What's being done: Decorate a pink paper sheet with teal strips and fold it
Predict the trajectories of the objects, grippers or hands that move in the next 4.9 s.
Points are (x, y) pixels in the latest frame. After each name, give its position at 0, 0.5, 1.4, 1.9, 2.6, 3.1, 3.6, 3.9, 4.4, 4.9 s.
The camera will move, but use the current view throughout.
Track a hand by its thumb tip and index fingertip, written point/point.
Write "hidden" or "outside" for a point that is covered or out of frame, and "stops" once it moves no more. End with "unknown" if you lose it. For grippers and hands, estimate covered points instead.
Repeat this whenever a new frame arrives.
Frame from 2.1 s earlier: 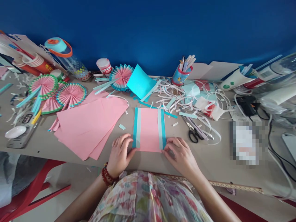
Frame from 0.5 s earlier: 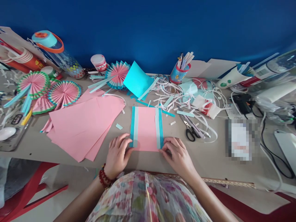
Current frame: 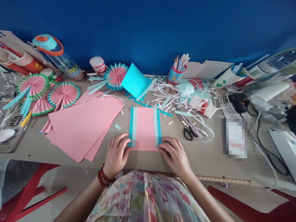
left hand: (128, 146)/(130, 142) (126, 146)/(129, 144) (145, 180)/(147, 151) (145, 181)/(147, 151) (144, 177)/(146, 151) (144, 176)/(146, 151) (149, 175)/(150, 150) (140, 174)/(140, 148) unknown
right hand: (163, 149)/(159, 148) (165, 150)/(159, 148) (164, 150)/(159, 149) (150, 164)/(147, 150) (154, 167)/(153, 146) (153, 170)/(151, 149) (155, 173)/(154, 150) (155, 174)/(155, 150) (155, 177)/(155, 150) (158, 176)/(158, 150)

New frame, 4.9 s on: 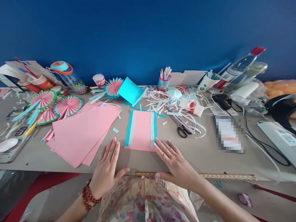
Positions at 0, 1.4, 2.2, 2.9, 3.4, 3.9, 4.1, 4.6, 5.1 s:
pink paper sheet with teal edge strips: (142, 129) (135, 129) (144, 124) stops
left hand: (129, 166)/(120, 143) (132, 158)/(129, 143) (139, 145)/(145, 141) (136, 143)/(134, 145) (136, 139)/(136, 141) (135, 139)/(133, 141) stops
right hand: (156, 174)/(153, 145) (141, 150)/(142, 151) (154, 150)/(152, 146) (156, 144)/(155, 144) (147, 142)/(149, 142) (142, 138)/(144, 138) (141, 138)/(144, 139) (141, 139)/(144, 139) (140, 141)/(143, 140)

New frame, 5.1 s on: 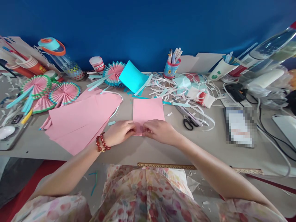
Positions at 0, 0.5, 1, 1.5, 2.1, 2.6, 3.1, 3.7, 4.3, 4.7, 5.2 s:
left hand: (135, 131)/(135, 133) (134, 130)/(134, 133) (134, 130)/(134, 132) (135, 131)/(135, 132) (135, 131)/(134, 133) (135, 130)/(134, 133) (135, 131)/(134, 133) (141, 139)/(145, 137) (146, 144)/(153, 133) (146, 146)/(154, 135) (146, 147)/(155, 134)
right hand: (143, 132)/(146, 132) (143, 131)/(145, 132) (145, 130)/(146, 132) (144, 130)/(145, 132) (152, 130)/(155, 133) (152, 131)/(156, 132) (151, 132)/(155, 131) (160, 132)/(163, 134) (167, 131)/(168, 134) stops

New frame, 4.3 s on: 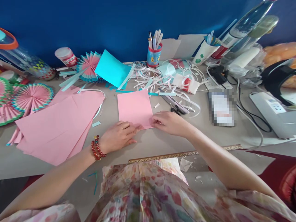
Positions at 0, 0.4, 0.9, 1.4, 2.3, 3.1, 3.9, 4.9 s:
left hand: (135, 140)/(142, 128) (136, 142)/(143, 129) (136, 143)/(144, 128) (136, 144)/(143, 129) (137, 144)/(142, 126) (134, 150)/(140, 128) (139, 153)/(142, 128) (123, 154)/(124, 132)
right hand: (155, 123)/(156, 126) (156, 123)/(156, 127) (156, 123)/(156, 125) (157, 123)/(158, 125) (158, 141)/(153, 125) (158, 141)/(152, 125) (153, 145)/(149, 126) (153, 147)/(149, 126)

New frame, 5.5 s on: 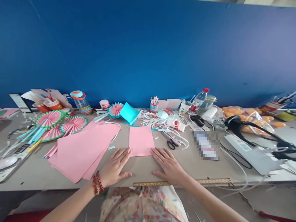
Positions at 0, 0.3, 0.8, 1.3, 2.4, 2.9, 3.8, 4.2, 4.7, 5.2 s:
pink paper sheet with teal edge strips: (142, 141) (143, 139) (142, 141) (146, 126) (143, 139) stops
left hand: (131, 173)/(133, 152) (132, 173)/(136, 154) (124, 156)/(125, 145) (136, 143)/(144, 136) (135, 152)/(134, 155) (135, 150)/(133, 152) stops
right hand: (155, 172)/(152, 151) (154, 171)/(151, 153) (145, 153)/(145, 154) (145, 143)/(143, 140) (154, 152)/(153, 153) (142, 151)/(145, 152) (144, 148)/(145, 150) stops

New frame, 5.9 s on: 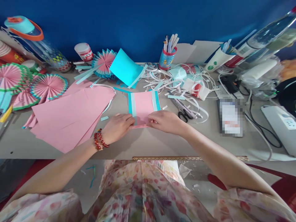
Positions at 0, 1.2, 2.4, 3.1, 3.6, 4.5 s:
left hand: (133, 125)/(131, 126) (133, 128)/(145, 127) (131, 126)/(145, 127) (131, 127)/(145, 127) (127, 131)/(138, 129) (126, 152)/(134, 132)
right hand: (149, 122)/(151, 124) (151, 124)/(155, 124) (158, 123)/(162, 123) (160, 122)/(162, 121) (161, 126)/(156, 126) (163, 133)/(159, 125)

